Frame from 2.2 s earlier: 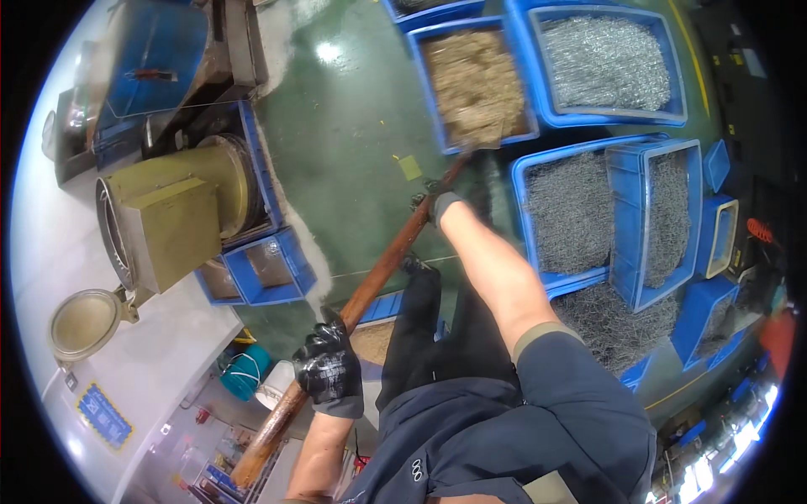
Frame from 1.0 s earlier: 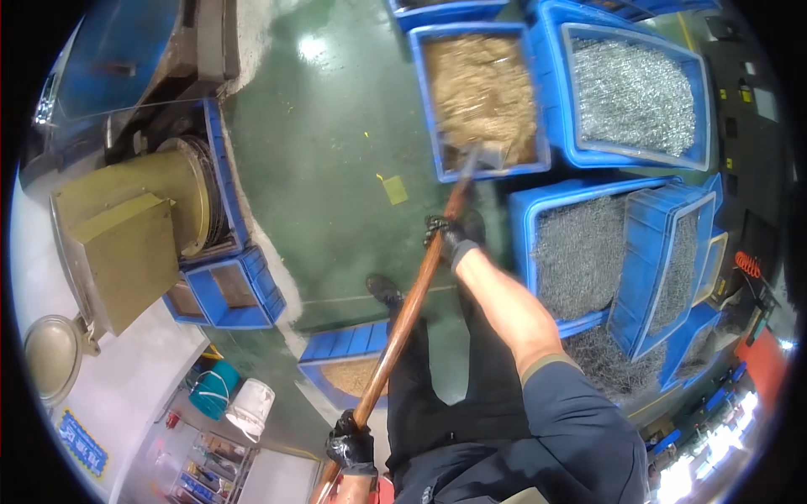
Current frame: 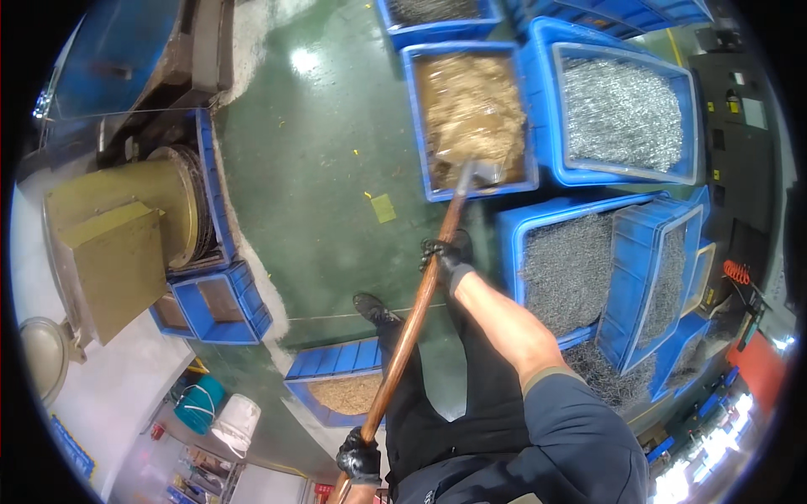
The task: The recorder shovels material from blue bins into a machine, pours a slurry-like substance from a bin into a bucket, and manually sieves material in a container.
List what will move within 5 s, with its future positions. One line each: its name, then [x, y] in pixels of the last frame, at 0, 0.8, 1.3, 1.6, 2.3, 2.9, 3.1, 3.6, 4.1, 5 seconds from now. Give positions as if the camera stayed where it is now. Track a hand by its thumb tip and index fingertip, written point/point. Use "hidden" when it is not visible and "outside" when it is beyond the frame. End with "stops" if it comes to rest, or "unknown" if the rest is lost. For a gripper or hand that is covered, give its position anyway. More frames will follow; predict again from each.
wooden-handled shovel: [420, 302] [424, 295] [417, 293] [418, 305] [384, 411] [173, 454] [131, 451] [122, 378] [129, 405] [115, 407]
left hand: [370, 439]/[366, 436] [368, 420]/[366, 415] [366, 414]/[362, 409] [363, 432]/[357, 424] outside/[350, 500] outside outside [240, 482]/[242, 479] outside outside
right hand: [431, 239]/[428, 239] [434, 232]/[427, 237] [427, 235]/[424, 232] [426, 246]/[421, 247] [391, 305]/[388, 310] [116, 364]/[120, 373] [82, 384]/[87, 386] [87, 328]/[95, 334] [96, 357]/[101, 364] [87, 348]/[90, 353]

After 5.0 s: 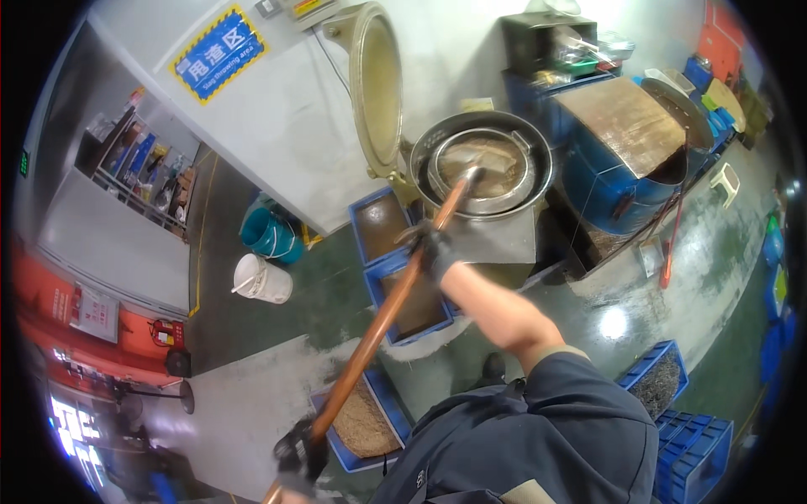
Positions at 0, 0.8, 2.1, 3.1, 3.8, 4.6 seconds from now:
wooden-handled shovel: [397, 297] [336, 293] [346, 303] [478, 338] [508, 457] [497, 456]
left hand: [324, 436]/[319, 432] [216, 455]/[206, 442] [257, 454]/[246, 436] [332, 441]/[333, 433] [481, 463]/[506, 454] [434, 460]/[433, 454]
right hand: [416, 228]/[409, 229] [375, 226]/[363, 237] [383, 218]/[377, 227] [474, 345]/[460, 336] [533, 445]/[528, 444] [523, 445]/[522, 446]

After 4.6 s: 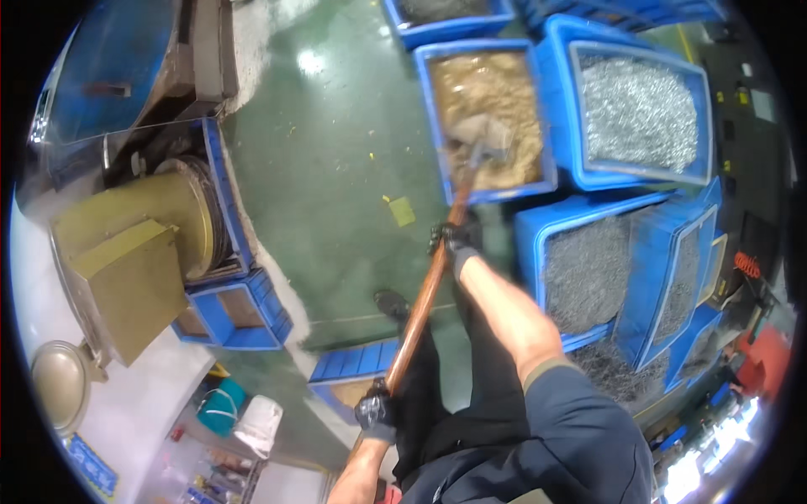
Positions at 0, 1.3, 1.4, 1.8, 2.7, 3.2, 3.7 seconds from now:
wooden-handled shovel: [429, 287] [433, 279] [435, 279] [428, 277] [428, 356] [410, 441] [251, 491]
left hand: [387, 395]/[380, 390] [389, 400]/[385, 392] [388, 400]/[384, 392] [382, 400]/[378, 390] [375, 469]/[372, 462] outside outside
right hand: [437, 225]/[435, 231] [438, 225]/[437, 227] [437, 228]/[436, 231] [432, 228]/[430, 232] [441, 274]/[439, 274] [408, 319]/[410, 329] [165, 392]/[168, 397]

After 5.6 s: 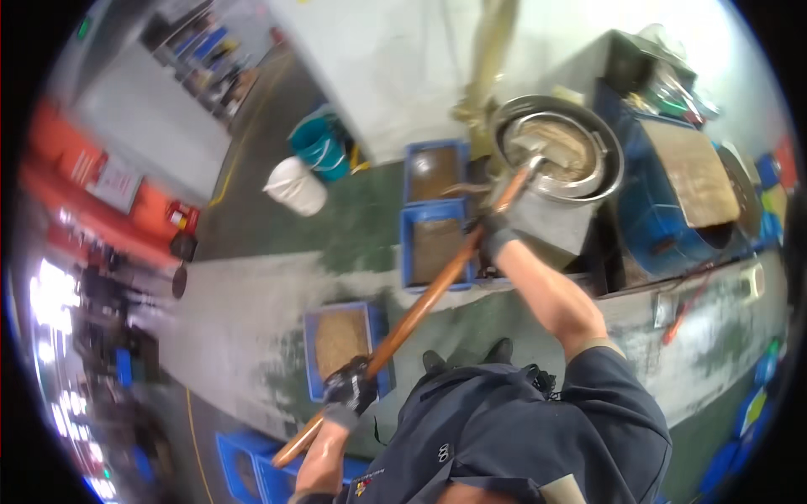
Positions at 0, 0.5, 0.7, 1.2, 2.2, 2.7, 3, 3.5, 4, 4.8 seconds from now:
wooden-handled shovel: [438, 287] [475, 268] [501, 260] [471, 279] [335, 324] [332, 252] [336, 185] [397, 55] [459, 33] [504, 57]
left hand: [378, 373]/[373, 366] [374, 372]/[365, 367] [401, 363]/[391, 356] [362, 384]/[357, 377] [278, 375]/[274, 368] [301, 248]/[303, 247] [326, 172]/[326, 174] [388, 48]/[390, 51] [469, 42]/[469, 44] [514, 78]/[519, 80]
right hand: [492, 208]/[488, 215] [507, 201]/[500, 205] [513, 191]/[509, 197] [498, 213]/[494, 218] [353, 301]/[347, 302] [447, 265]/[448, 267] [501, 249]/[499, 253] [499, 351]/[493, 354] [354, 340]/[358, 345] [286, 297]/[291, 307]

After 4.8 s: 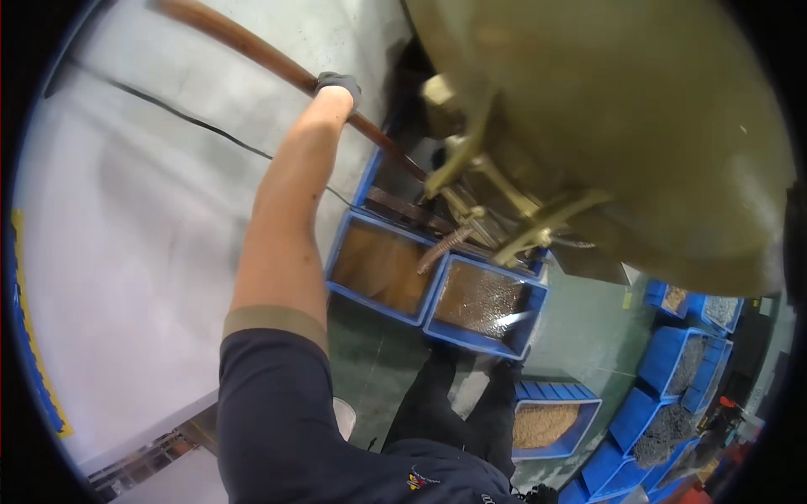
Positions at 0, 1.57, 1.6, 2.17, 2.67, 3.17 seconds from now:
wooden-handled shovel: [332, 101] [394, 148] stops
white plastic bucket: [343, 418] [343, 418] [343, 418] [343, 418] [343, 418] [330, 445]
left hand: [333, 110]/[337, 104] [414, 316]/[417, 311] [403, 345]/[401, 340] [378, 467]/[383, 466] [349, 455]/[339, 452] [332, 458]/[330, 457]
right hand: [525, 492]/[531, 486] [579, 428]/[573, 438] [580, 419]/[576, 428] [540, 331]/[542, 339] [597, 432]/[601, 431] [536, 470]/[535, 475]

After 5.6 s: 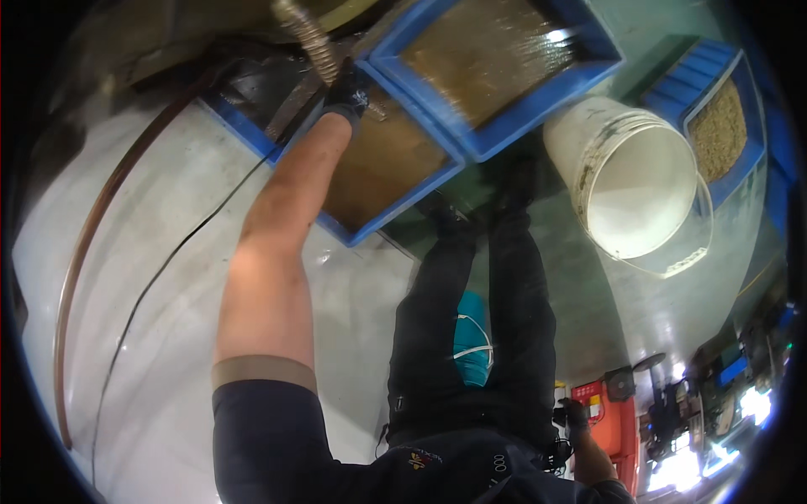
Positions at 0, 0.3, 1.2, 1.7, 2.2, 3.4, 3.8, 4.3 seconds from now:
ribbed translucent drain hose: [322, 54] [322, 66] [334, 112] [327, 114] [317, 108] [378, 63] [417, 81] [417, 81]
left hand: [363, 86]/[367, 71] [364, 107]/[363, 100] [418, 141]/[414, 134] [405, 171]/[403, 163] [390, 178]/[388, 169] [532, 63]/[512, 32] [437, 151]/[428, 136] [384, 203]/[396, 195]
right hand: [564, 404]/[560, 403] [565, 392]/[558, 394] [556, 395]/[551, 397] [554, 389]/[550, 392] [552, 385]/[549, 387] [559, 377]/[556, 379] [596, 335]/[588, 347] [544, 268]/[539, 252]

